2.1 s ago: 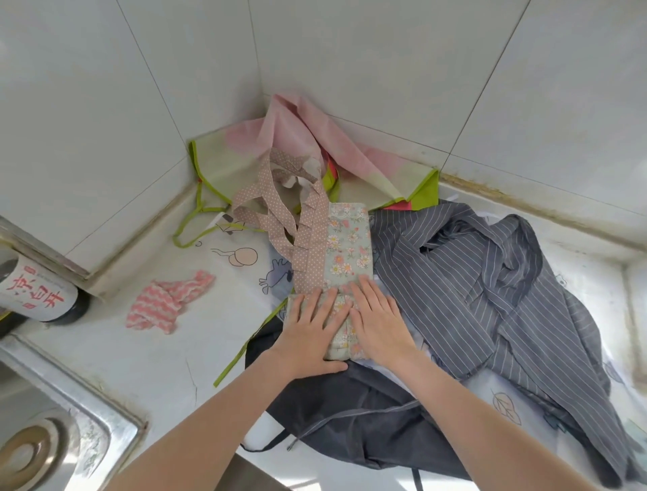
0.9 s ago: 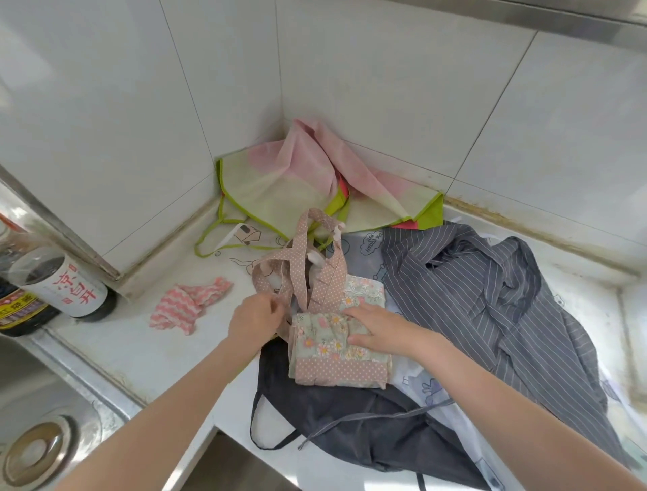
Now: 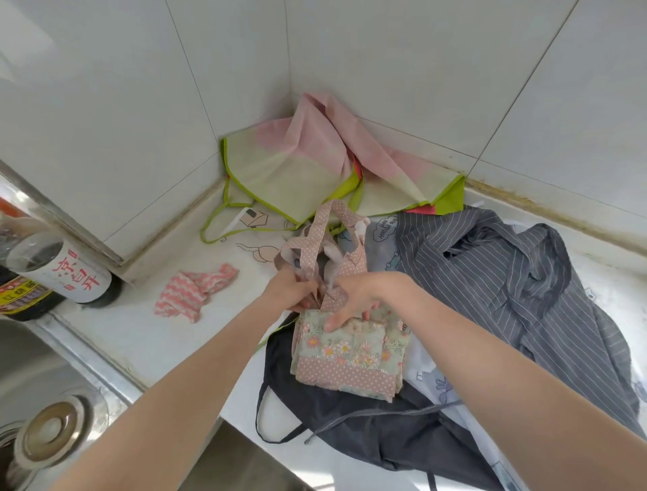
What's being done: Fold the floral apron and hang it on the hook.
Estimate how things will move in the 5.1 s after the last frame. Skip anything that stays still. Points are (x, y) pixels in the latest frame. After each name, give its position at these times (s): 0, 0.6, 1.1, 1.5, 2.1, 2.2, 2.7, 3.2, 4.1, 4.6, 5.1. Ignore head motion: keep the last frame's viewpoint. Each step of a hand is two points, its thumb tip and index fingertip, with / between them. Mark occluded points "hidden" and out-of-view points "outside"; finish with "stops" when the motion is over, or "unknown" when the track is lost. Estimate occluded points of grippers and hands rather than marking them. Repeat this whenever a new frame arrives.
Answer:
floral apron with pink dotted straps: (346, 336) (343, 331) (339, 326) (344, 327) (344, 339) (351, 346) (356, 336) (359, 319) (372, 290) (410, 245) (462, 174)
left hand: (318, 286)/(314, 287) (341, 269)/(346, 272) (335, 253)/(322, 247) (347, 308)/(350, 292) (358, 304)/(344, 325) (363, 309)/(345, 325) (340, 406)/(350, 327) (358, 351)/(357, 313) (378, 223)/(366, 233) (426, 90)/(423, 109) (351, 150)/(357, 148)
right hand: (323, 331)/(334, 287) (336, 337)/(331, 304) (334, 331)/(321, 292) (343, 319)/(343, 296) (351, 362)/(350, 326) (358, 381)/(358, 350) (375, 382)/(370, 357) (369, 352)/(373, 323) (379, 294)/(369, 265) (406, 260)/(417, 249) (461, 168)/(470, 162)

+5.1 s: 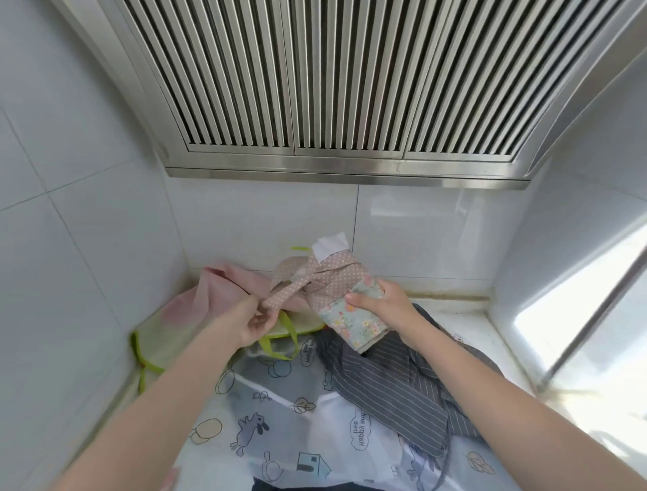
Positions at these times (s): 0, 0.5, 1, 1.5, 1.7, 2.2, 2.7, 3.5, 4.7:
floral apron with pink dotted straps: (346, 301) (345, 280) (370, 263) (386, 257) (382, 260) (324, 217) (308, 227) (336, 221) (339, 236)
left hand: (265, 307)/(270, 305) (306, 327)/(304, 343) (312, 297)/(286, 257) (368, 259)/(369, 226) (365, 254)/(364, 233) (301, 203)/(300, 204) (278, 214)/(273, 211) (304, 221)/(309, 215) (318, 250)/(326, 236)
right hand: (343, 300)/(347, 293) (351, 267)/(349, 269) (373, 255)/(373, 255) (388, 244)/(383, 250) (382, 244)/(384, 240) (361, 262)/(363, 253) (369, 291)/(369, 314) (400, 214)/(405, 208) (436, 196)/(423, 193)

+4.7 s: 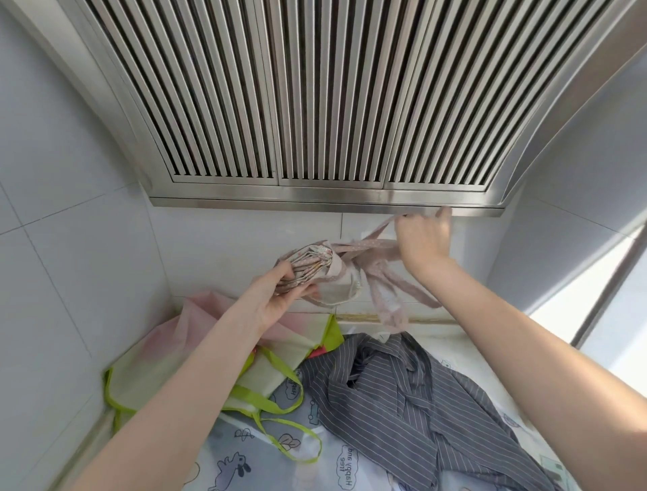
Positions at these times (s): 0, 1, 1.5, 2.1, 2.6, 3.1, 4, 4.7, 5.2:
floral apron with pink dotted straps: (321, 266) (348, 310) (346, 320) (338, 321) (340, 344) (333, 344) (359, 327) (326, 306) (322, 295)
left hand: (300, 281)/(308, 267) (349, 263)/(335, 256) (311, 264)/(304, 254) (304, 274)/(310, 270) (296, 295)/(303, 303) (303, 322)/(306, 319) (336, 308)/(338, 303) (333, 284)/(315, 280) (314, 271)/(312, 271)
right hand: (414, 226)/(402, 223) (342, 274)/(347, 279) (328, 288)/(323, 276) (341, 293)/(337, 276) (331, 303)/(336, 312) (321, 300)/(326, 299) (365, 284)/(363, 281) (341, 292)/(347, 294) (344, 287)/(357, 288)

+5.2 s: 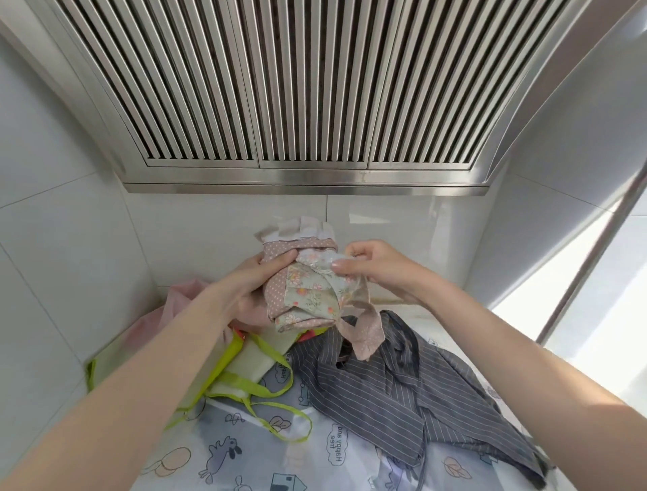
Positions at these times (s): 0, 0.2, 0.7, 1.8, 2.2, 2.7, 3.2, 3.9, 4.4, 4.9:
floral apron with pink dotted straps: (305, 278) (295, 276) (310, 297) (318, 263) (292, 251) (302, 240) (341, 251) (328, 243) (329, 287) (330, 290)
left hand: (296, 254)/(296, 254) (287, 251)/(298, 266) (306, 280)/(302, 274) (308, 237)/(331, 244) (292, 246)/(284, 247) (303, 233)/(286, 234) (329, 232)/(345, 233) (324, 250)/(325, 239) (309, 257)/(307, 262) (324, 292)/(320, 263)
right hand: (327, 269)/(340, 269) (345, 306)/(341, 268) (357, 229)/(335, 220) (337, 277)/(332, 251) (308, 286)/(312, 288) (320, 279)/(323, 269) (381, 199)/(355, 226) (352, 231)/(325, 262) (354, 278)/(341, 232) (371, 196)/(365, 191)

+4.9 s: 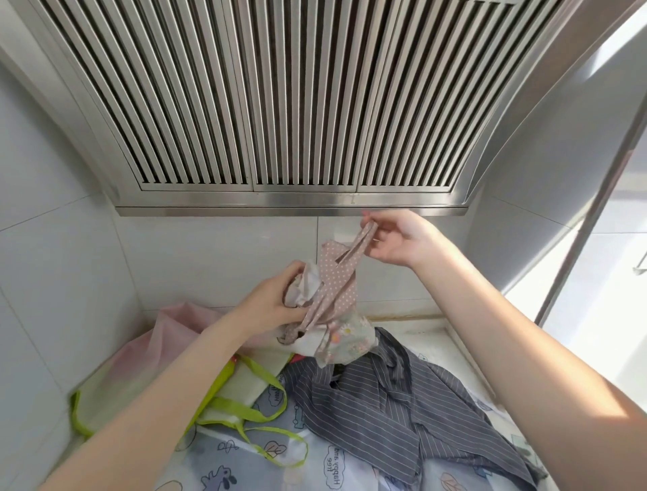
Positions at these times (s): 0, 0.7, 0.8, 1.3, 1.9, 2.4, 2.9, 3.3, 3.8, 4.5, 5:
floral apron with pink dotted straps: (329, 309) (336, 352) (330, 349) (342, 312) (322, 316) (322, 280) (290, 260) (320, 257) (356, 258) (373, 257) (352, 235)
left hand: (323, 312)/(318, 283) (329, 335)/(334, 297) (319, 330)/(319, 299) (315, 280)/(317, 265) (301, 280)/(301, 273) (300, 260)/(294, 259) (259, 250)/(257, 241) (290, 250)/(291, 243) (317, 268)/(309, 250) (368, 308)/(367, 289) (356, 250)/(347, 252)
right hand: (364, 219)/(359, 215) (333, 294)/(321, 278) (344, 271)/(340, 273) (384, 236)/(373, 229) (359, 228)/(371, 233) (316, 283)/(322, 294) (352, 275)/(345, 293) (335, 245)/(323, 258) (362, 253)/(365, 243) (386, 243)/(368, 244) (352, 241)/(342, 240)

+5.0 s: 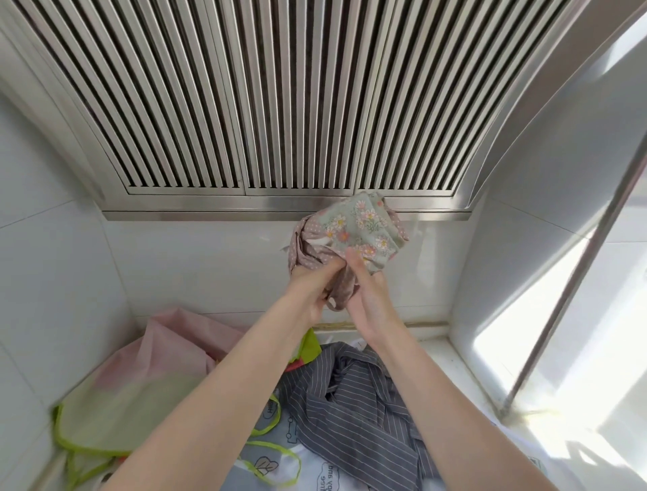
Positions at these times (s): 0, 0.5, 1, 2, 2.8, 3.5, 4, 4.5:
floral apron with pink dotted straps: (346, 243) (344, 250) (344, 236) (356, 330) (364, 357) (445, 364) outside outside
left hand: (350, 259)/(342, 261) (299, 226)/(317, 231) (362, 232)/(345, 232) (334, 344)/(338, 327) (367, 369)/(360, 357) (445, 311)/(438, 305) outside outside
right hand: (345, 250)/(336, 248) (354, 243)/(337, 241) (363, 229)/(339, 230) (378, 300)/(358, 304) (365, 282)/(365, 264) (456, 337)/(449, 307) outside/(644, 308) outside

